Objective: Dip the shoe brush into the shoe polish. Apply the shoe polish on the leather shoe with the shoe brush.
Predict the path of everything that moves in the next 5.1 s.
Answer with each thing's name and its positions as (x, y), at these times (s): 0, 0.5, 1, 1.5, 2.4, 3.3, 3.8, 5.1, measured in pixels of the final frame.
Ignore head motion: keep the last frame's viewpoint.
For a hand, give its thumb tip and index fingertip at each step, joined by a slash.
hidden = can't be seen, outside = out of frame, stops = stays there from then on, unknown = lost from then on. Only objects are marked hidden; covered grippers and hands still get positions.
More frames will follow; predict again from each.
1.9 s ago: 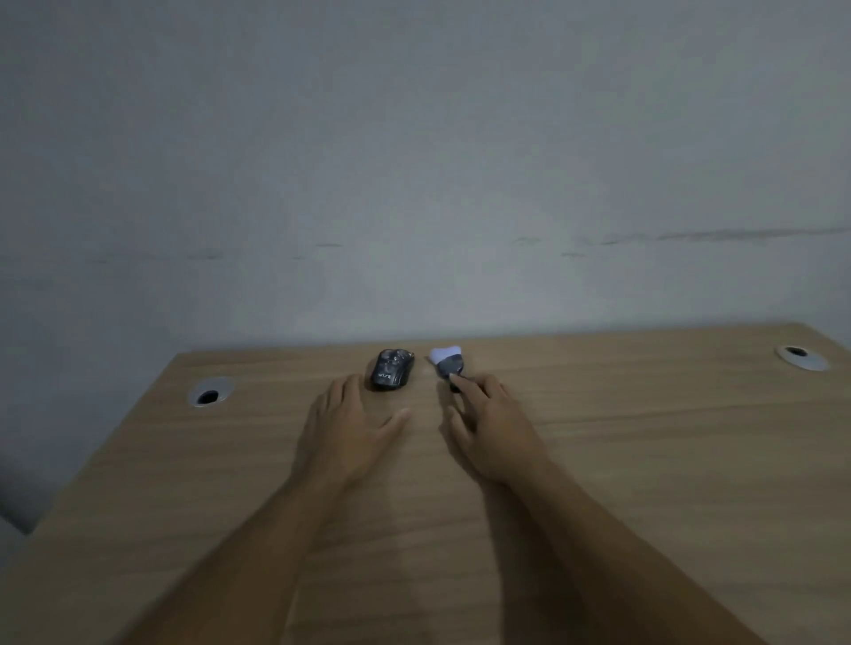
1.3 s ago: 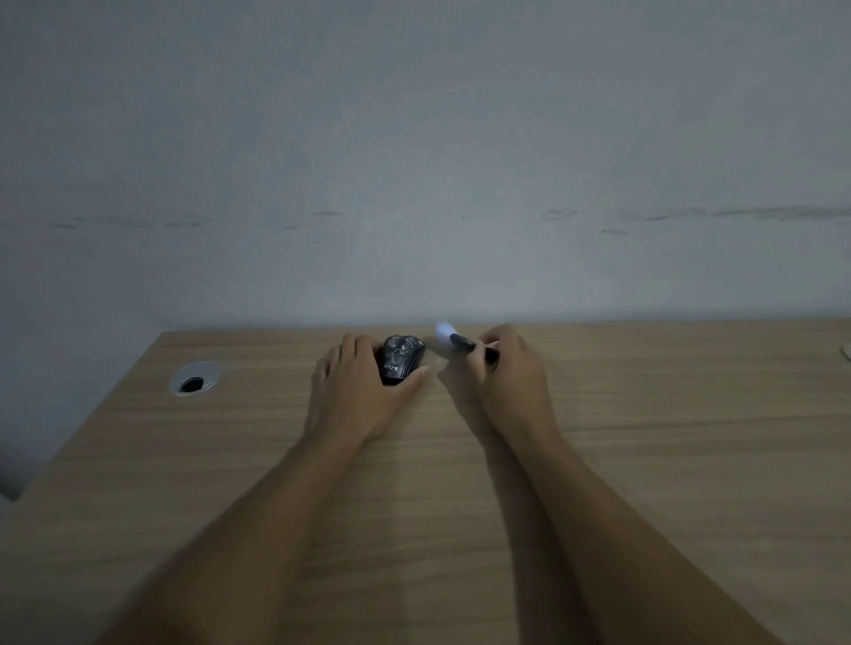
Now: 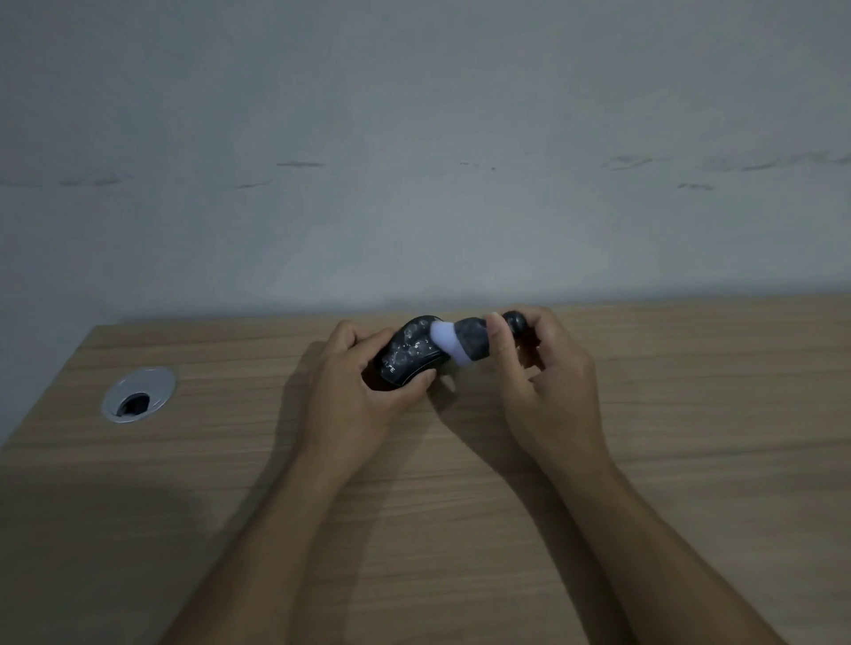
black computer mouse: (410, 351) (434, 366) (433, 364) (423, 359) (421, 366) (431, 362) (427, 363) (419, 373)
small black brush with white bristles: (476, 336) (502, 336) (502, 334) (492, 353) (476, 348) (501, 344) (487, 337) (441, 351)
left hand: (429, 372)/(416, 331) (440, 392)/(437, 348) (449, 394)/(435, 328) (441, 390)/(435, 329) (443, 395)/(429, 334) (444, 391)/(430, 332) (442, 389)/(430, 332) (440, 388)/(421, 336)
right hand: (502, 320)/(499, 331) (524, 317)/(521, 332) (535, 314)/(525, 330) (514, 332)/(515, 344) (500, 331)/(502, 340) (520, 323)/(520, 340) (515, 322)/(512, 335) (473, 339)/(472, 339)

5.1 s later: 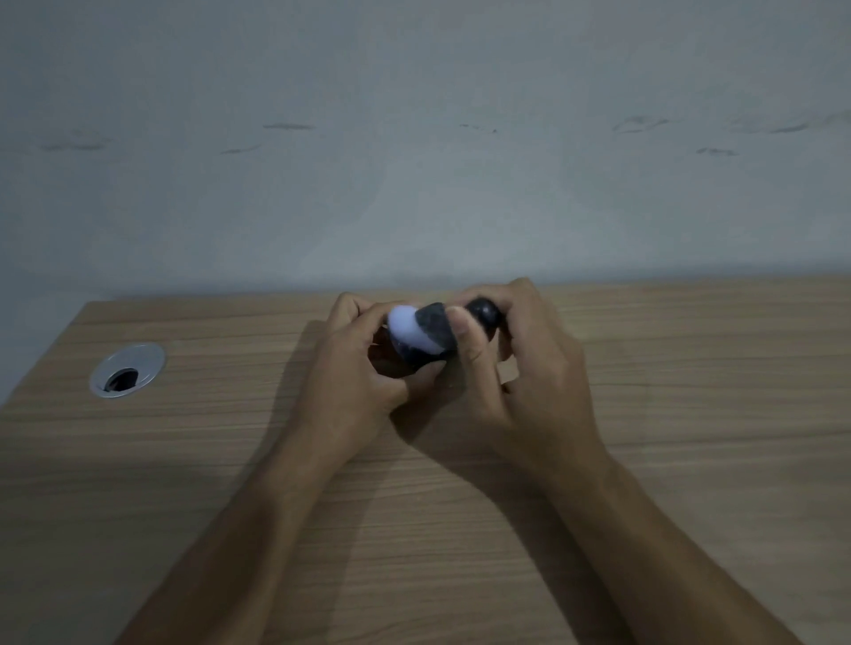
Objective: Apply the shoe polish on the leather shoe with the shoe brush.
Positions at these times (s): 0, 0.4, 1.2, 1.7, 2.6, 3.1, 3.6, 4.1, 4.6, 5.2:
black computer mouse: (418, 352) (415, 342) (404, 302) (406, 309) (410, 327) (417, 302) (401, 306) (411, 312) (419, 330) (414, 302)
small black brush with white bristles: (439, 324) (448, 317) (437, 329) (457, 318) (462, 318) (454, 319) (461, 308) (469, 316) (458, 312) (429, 334)
left hand: (439, 367)/(419, 311) (435, 360)/(417, 308) (406, 350)/(391, 285) (426, 348)/(401, 282) (398, 356)/(427, 284) (429, 345)/(404, 280) (423, 317)/(410, 292) (431, 335)/(407, 290) (428, 357)/(416, 296) (394, 361)/(401, 289)
right hand: (472, 311)/(472, 313) (481, 306)/(481, 307) (461, 322)/(464, 319) (483, 312)/(484, 311) (491, 303)/(488, 306) (486, 306)/(481, 308) (494, 298)/(486, 301) (503, 297)/(493, 311) (488, 303)/(482, 305) (458, 323)/(458, 323)

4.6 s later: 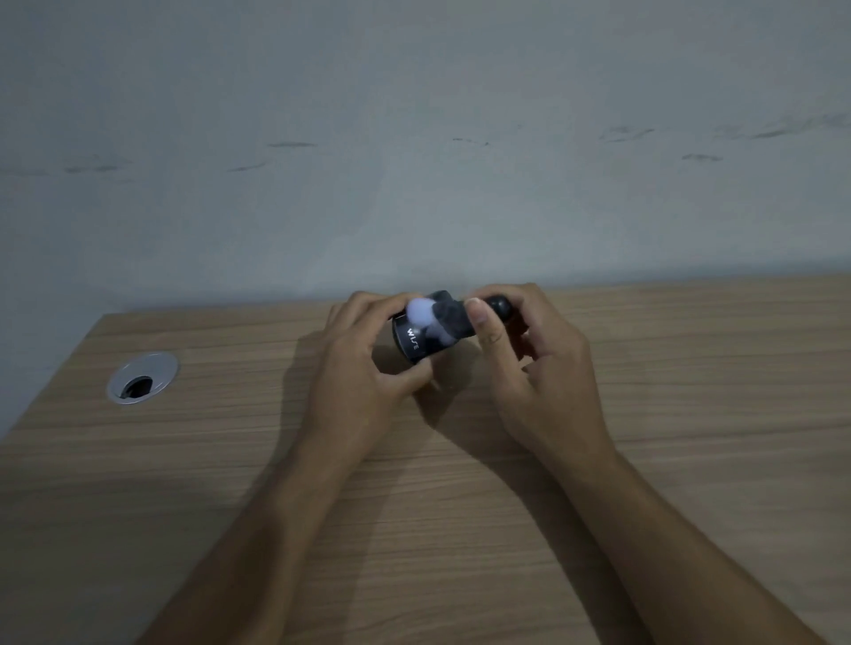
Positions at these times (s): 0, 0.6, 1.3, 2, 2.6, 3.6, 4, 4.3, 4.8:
black computer mouse: (419, 334) (414, 307) (425, 323) (413, 320) (410, 326) (398, 343) (406, 329) (418, 330) (419, 350)
small black brush with white bristles: (455, 315) (428, 337) (490, 298) (458, 322) (458, 340) (487, 345) (419, 396) (414, 400) (505, 332)
left hand: (429, 360)/(416, 301) (396, 364)/(401, 295) (433, 360)/(418, 291) (426, 357)/(407, 294) (422, 365)/(407, 306) (409, 369)/(413, 351) (383, 340)/(417, 345) (389, 338)/(425, 371) (396, 344)/(433, 363)
right hand: (484, 306)/(478, 308) (455, 325)/(456, 326) (510, 297)/(510, 291) (483, 311)/(481, 316) (483, 323)/(488, 338) (517, 342)/(510, 350) (443, 390)/(440, 386) (440, 387)/(439, 378) (531, 336)/(518, 340)

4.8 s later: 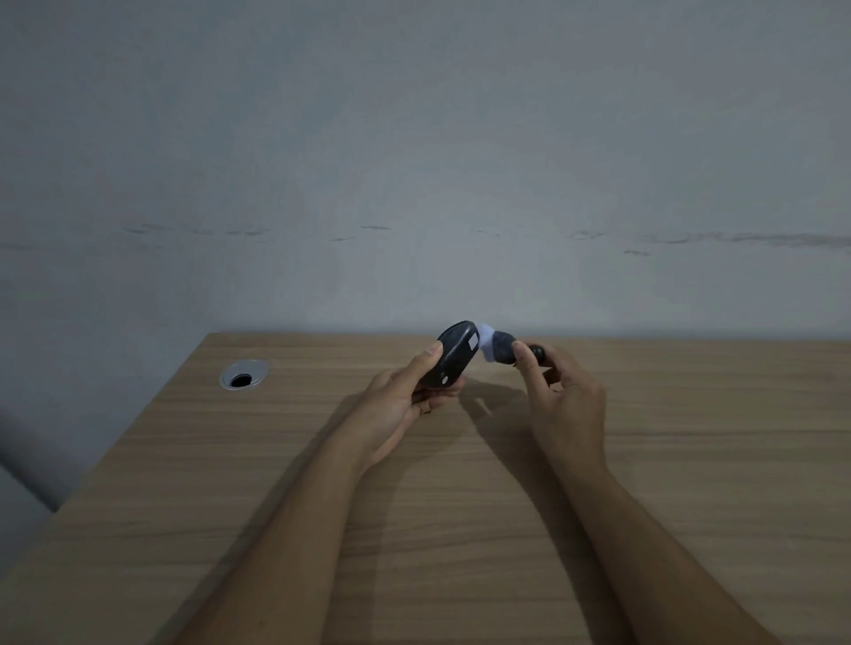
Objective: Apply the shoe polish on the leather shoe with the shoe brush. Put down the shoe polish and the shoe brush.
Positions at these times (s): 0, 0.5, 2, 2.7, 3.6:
black computer mouse: (451, 355) (440, 349) (444, 362) (436, 362) (427, 368)
small black brush with white bristles: (507, 347) (491, 366) (501, 360) (473, 353) (500, 350)
left hand: (438, 347)/(458, 368) (449, 358)/(438, 357) (454, 390)/(435, 341) (435, 393)/(437, 342) (443, 385)/(412, 357)
right hand: (523, 350)/(515, 353) (509, 357)/(505, 368) (514, 357)/(509, 362) (490, 355)/(484, 354) (502, 361)/(501, 345)

